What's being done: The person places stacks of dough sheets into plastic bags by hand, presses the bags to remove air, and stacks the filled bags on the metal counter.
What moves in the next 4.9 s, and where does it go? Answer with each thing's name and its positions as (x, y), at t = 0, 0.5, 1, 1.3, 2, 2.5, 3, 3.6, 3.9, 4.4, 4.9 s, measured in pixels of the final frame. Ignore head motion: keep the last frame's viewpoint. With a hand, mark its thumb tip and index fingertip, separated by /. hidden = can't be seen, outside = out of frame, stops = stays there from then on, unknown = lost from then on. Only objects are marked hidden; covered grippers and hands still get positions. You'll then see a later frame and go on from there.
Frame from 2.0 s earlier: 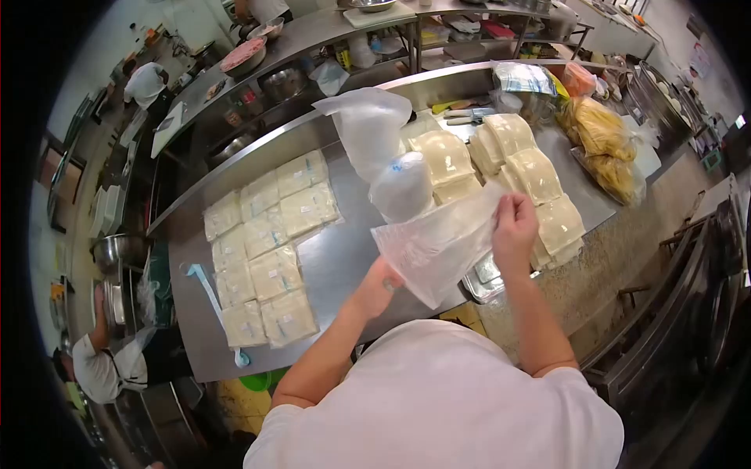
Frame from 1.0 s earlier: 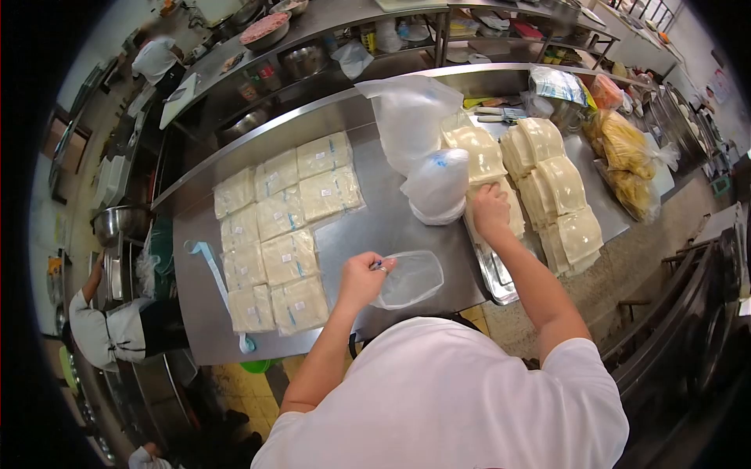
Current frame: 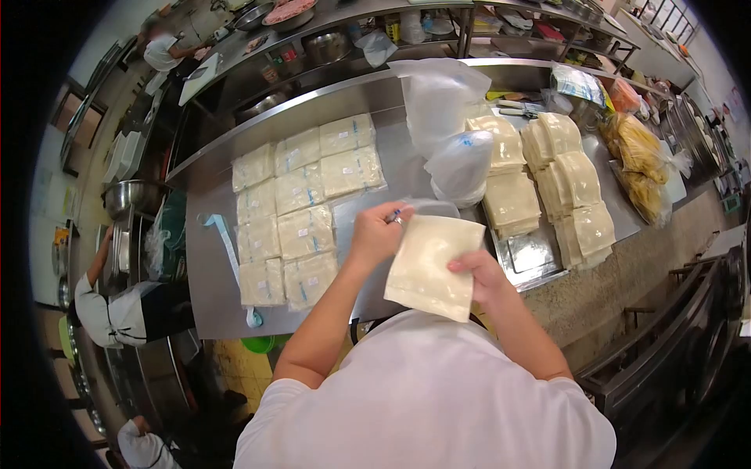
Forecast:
clear plastic bag: (425, 210) (377, 227) (368, 230) (355, 214) (378, 223) (368, 224) (369, 229) (385, 226) (381, 227) (379, 231) (372, 233)
stack of dough sheets: (434, 265) (395, 245) (366, 240) (350, 231) (374, 236) (368, 226) (360, 229) (369, 228) (361, 225) (362, 228) (354, 231)
left hand: (408, 212)/(407, 207) (379, 262)/(375, 252) (381, 269)/(375, 265) (385, 224)/(384, 218) (388, 256)/(383, 254) (404, 254)/(398, 252) (427, 258)/(429, 255) (405, 272)/(400, 275) (402, 278)/(400, 277) (403, 282)/(402, 282) (409, 244)/(404, 238)
right hand: (455, 267)/(433, 244) (422, 237)/(417, 227) (400, 238)/(401, 223) (388, 245)/(385, 228) (417, 237)/(411, 229) (408, 236)/(407, 225) (409, 244)/(404, 240) (407, 233)/(401, 232) (400, 223)/(396, 224) (399, 218)/(397, 224) (383, 231)/(384, 236)

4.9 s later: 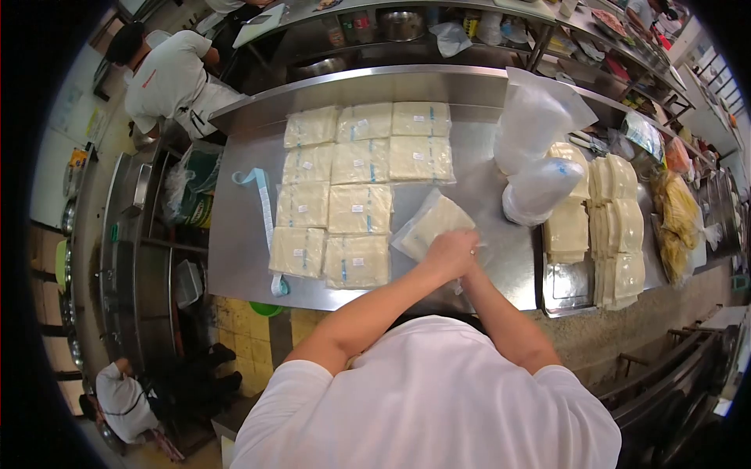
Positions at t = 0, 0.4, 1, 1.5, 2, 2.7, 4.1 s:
clear plastic bag: (433, 227) (438, 236) (466, 253) (484, 241) (453, 234) (454, 242) (454, 240)
stack of dough sheets: (439, 226) (440, 236) (459, 252) (479, 236) (454, 231) (454, 231) (454, 239)
left hand: (476, 249)/(473, 242) (490, 264)/(490, 260) (436, 219)/(433, 232) (432, 243)/(436, 250) (447, 279)/(444, 264) (439, 276)/(440, 269) (462, 282)/(462, 248)
right hand: (441, 227)/(437, 231) (468, 246)/(455, 236) (474, 254)/(460, 245) (493, 240)/(485, 229) (441, 277)/(449, 243) (490, 275)/(486, 262) (470, 253)/(477, 249)

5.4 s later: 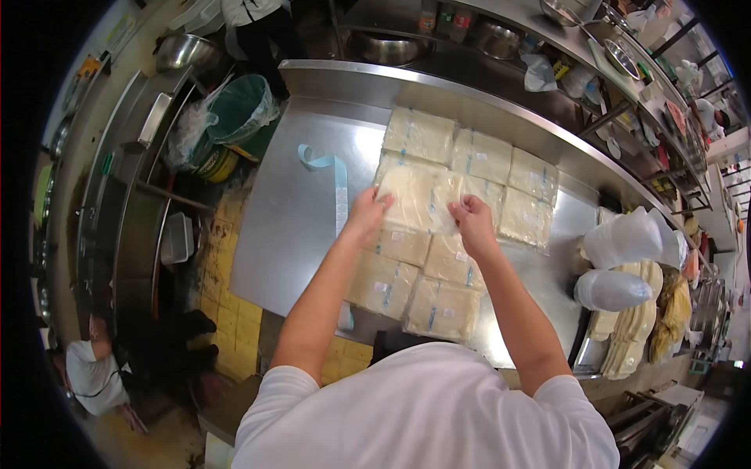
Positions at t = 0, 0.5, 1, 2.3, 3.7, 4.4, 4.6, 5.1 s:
clear plastic bag: (419, 196) (411, 179) stops
stack of dough sheets: (419, 196) (411, 179) stops
clear plastic bag: (613, 290) (613, 290) (613, 290) (629, 324) (552, 320) (552, 284) (551, 271) (540, 292)
stack of dough sheets: (603, 325) (603, 325) (603, 325) (603, 325) (636, 309) (573, 349) (563, 327) (559, 309)
left hand: (391, 197)/(393, 192) (381, 190)/(372, 187) (425, 220)/(421, 201) (611, 341)/(616, 325) (566, 312)/(555, 314) (581, 309)/(576, 302) (551, 319)/(555, 310) (539, 336)/(538, 332)
right hand: (448, 205)/(450, 205) (439, 193)/(447, 183) (473, 224)/(476, 208) (675, 338)/(670, 340) (639, 309)/(639, 299) (580, 356)/(575, 332) (568, 335)/(560, 316) (557, 316)/(560, 301)

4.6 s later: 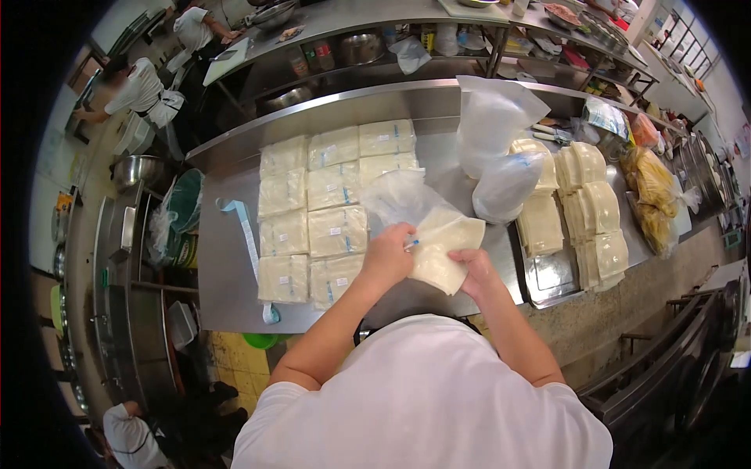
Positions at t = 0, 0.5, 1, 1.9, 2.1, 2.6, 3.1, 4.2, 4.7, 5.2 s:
clear plastic bag: (401, 202) (404, 228) (405, 223) (434, 236) (430, 240) (434, 249) (466, 236) (428, 257) (427, 261) (424, 245)
stack of dough sheets: (444, 249) (436, 233) (411, 228) (434, 234) (431, 237) (430, 245) (459, 233) (426, 246) stops
left hand: (409, 243)/(411, 233) (413, 268)/(409, 263) (456, 255)/(462, 246) (445, 285)/(440, 288) (448, 292)/(445, 292) (401, 245)/(395, 241) (385, 260)/(389, 263) (399, 292)/(403, 282) (404, 249)/(390, 235) (408, 270)/(421, 272)
right hand: (450, 254)/(441, 240) (434, 242)/(437, 227) (423, 251)/(421, 236) (436, 232)/(429, 233) (436, 237)/(431, 236) (458, 231)/(433, 230) (469, 225)/(455, 221) (465, 285)/(462, 273) (446, 237)/(454, 224) (459, 246)/(449, 246)

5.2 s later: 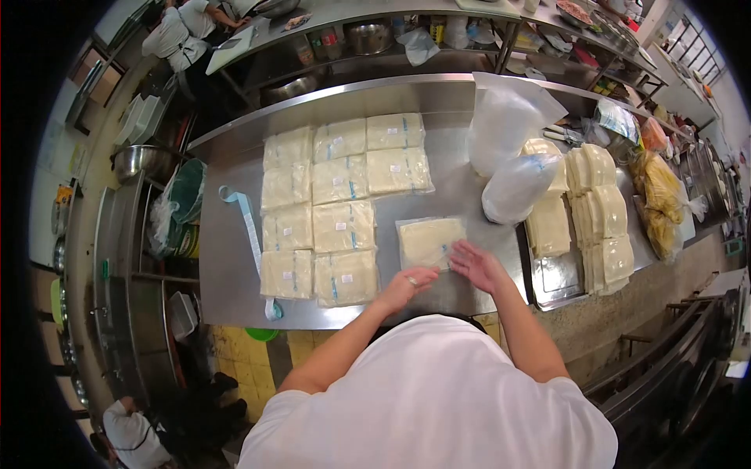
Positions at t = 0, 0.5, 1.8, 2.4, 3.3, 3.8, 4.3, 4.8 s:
clear plastic bag: (432, 244) (424, 240) (286, 226) stops
stack of dough sheets: (431, 243) (424, 240) (286, 226) stops
clear plastic bag: hidden hidden (511, 187) (511, 187) (511, 187) (517, 188) (532, 244) (456, 258)
left hand: (416, 269)/(428, 271) (435, 271)/(431, 237) (270, 238)/(270, 238) (268, 253)/(261, 251) (337, 271)/(331, 263) (460, 262)/(462, 253) (532, 245)/(541, 226) (456, 253)/(453, 227)
right hand: (467, 245)/(457, 244) (438, 241)/(442, 241) (305, 227)/(311, 226) (310, 228)/(316, 221) (533, 164)/(525, 131) (540, 162)/(536, 152) (606, 218)/(601, 222) (535, 221)/(556, 212)

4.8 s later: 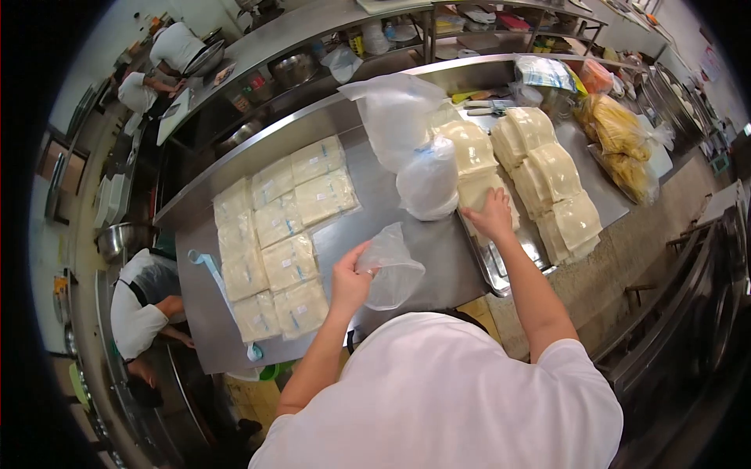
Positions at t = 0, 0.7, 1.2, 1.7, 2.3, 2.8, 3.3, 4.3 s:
clear plastic bag: (390, 269) (368, 289) (358, 293) (350, 286) (354, 230) (338, 247) (316, 242) (342, 252)
stack of dough sheets: (485, 199) (489, 203) (488, 202) (511, 201) (380, 277) (371, 267) (345, 259) (364, 248)
left hand: (377, 266)/(368, 242) (366, 304)/(367, 290) (347, 300)/(347, 288) (326, 280)/(328, 271) (330, 225)/(330, 220) (329, 279)/(322, 270) (332, 270)/(330, 264) (350, 277)/(347, 282)
right hand: (470, 207)/(492, 192) (471, 208)/(476, 183) (468, 203)/(474, 179) (521, 195)/(516, 186) (406, 279)/(386, 254) (380, 264)/(372, 252) (354, 283)/(350, 259) (368, 251)/(365, 236)

